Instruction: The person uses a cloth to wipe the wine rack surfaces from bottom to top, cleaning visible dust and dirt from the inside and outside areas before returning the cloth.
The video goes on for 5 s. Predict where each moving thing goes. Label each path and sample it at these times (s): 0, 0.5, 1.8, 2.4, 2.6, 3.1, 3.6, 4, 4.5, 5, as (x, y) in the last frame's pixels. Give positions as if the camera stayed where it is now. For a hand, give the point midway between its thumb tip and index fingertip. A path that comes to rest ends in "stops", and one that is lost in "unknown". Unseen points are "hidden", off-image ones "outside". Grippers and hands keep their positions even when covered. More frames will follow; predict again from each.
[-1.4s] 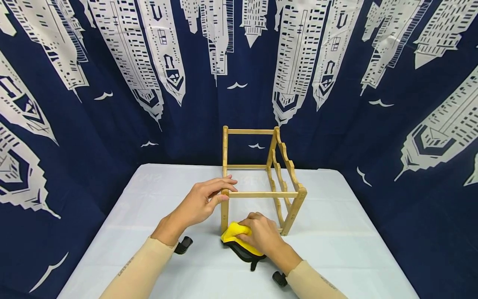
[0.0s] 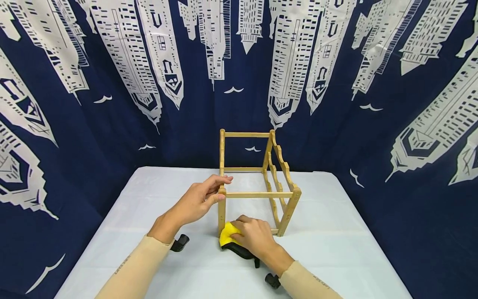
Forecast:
yellow and black cloth: (235, 239) (242, 217) (280, 203) (259, 204) (239, 203) (245, 203) (286, 192) (313, 194) (321, 199) (322, 205)
left hand: (234, 190) (228, 191) (226, 193) (227, 193) (227, 192) (229, 193) (236, 194) (257, 193) (295, 193) (295, 193)
right hand: (237, 229) (249, 208) (285, 195) (265, 195) (244, 196) (247, 193) (292, 180) (322, 177) (330, 181) (331, 187)

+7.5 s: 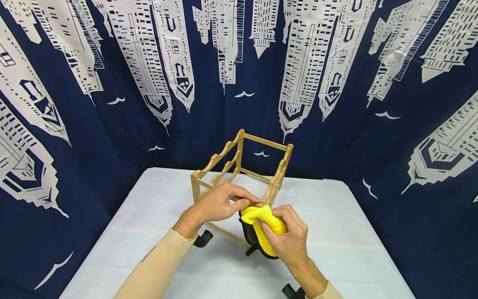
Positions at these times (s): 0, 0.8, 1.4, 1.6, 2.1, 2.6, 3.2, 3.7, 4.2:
wooden wine rack: (242, 186) (242, 186) (242, 186) (242, 188) (245, 191) (249, 191) (260, 191) (275, 194) (276, 194)
yellow and black cloth: (261, 229) (257, 261) (268, 258) (274, 256) (297, 243) (300, 239) (297, 236) (294, 237) (273, 239)
left hand: (260, 202) (261, 204) (271, 205) (270, 205) (268, 208) (258, 208) (246, 205) (241, 199) (239, 195)
right hand: (269, 218) (262, 252) (270, 246) (276, 244) (301, 231) (305, 227) (303, 225) (299, 225) (278, 228)

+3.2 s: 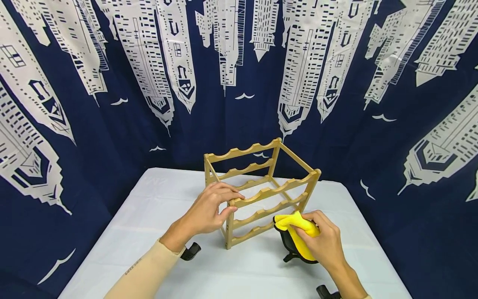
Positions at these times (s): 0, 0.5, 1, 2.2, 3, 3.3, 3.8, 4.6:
wooden wine rack: (259, 190) (274, 193) (275, 193) (273, 189) stops
yellow and black cloth: (296, 234) (293, 235) (272, 238) (237, 237) (230, 241) (230, 240) (231, 241) (245, 243)
left hand: (245, 203) (241, 197) (239, 194) stops
right hand: (302, 223) (297, 224) (277, 227) (242, 227) (235, 227) (235, 228) (237, 230) (251, 233)

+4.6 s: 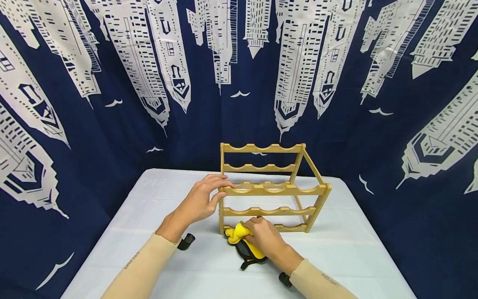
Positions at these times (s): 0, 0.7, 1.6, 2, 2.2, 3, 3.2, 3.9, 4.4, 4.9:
yellow and black cloth: (243, 242) (269, 241) (295, 240) (302, 239) (300, 239) (273, 239) (266, 239) (239, 233) (225, 215) (227, 220)
right hand: (250, 231) (272, 230) (299, 230) (306, 229) (305, 228) (277, 227) (268, 228) (245, 224) (232, 205) (234, 213)

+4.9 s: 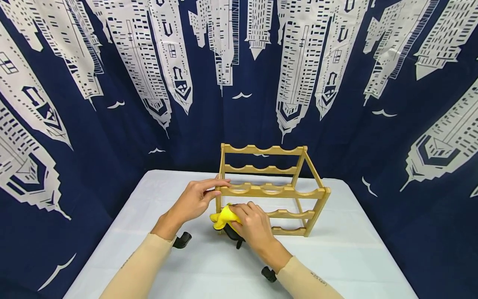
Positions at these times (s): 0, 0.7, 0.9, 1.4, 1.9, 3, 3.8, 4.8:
yellow and black cloth: (228, 222) (258, 221) (269, 221) (295, 223) (303, 222) (260, 208) (226, 200) (241, 200)
left hand: (231, 189) (231, 188) (231, 188) (231, 189) (230, 189) (225, 188) (222, 185) (226, 188)
right hand: (235, 215) (266, 216) (276, 216) (306, 217) (311, 216) (271, 199) (233, 191) (248, 195)

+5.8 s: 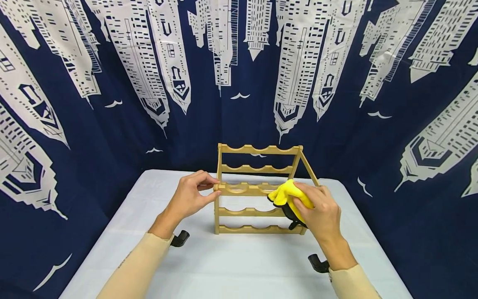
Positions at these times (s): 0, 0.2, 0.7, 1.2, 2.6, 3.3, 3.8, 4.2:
yellow and black cloth: (290, 200) (304, 200) (319, 200) (336, 205) (301, 199) (282, 199) (270, 197) (261, 198)
right hand: (300, 191) (315, 193) (330, 188) (348, 191) (306, 188) (281, 188) (274, 193) (264, 192)

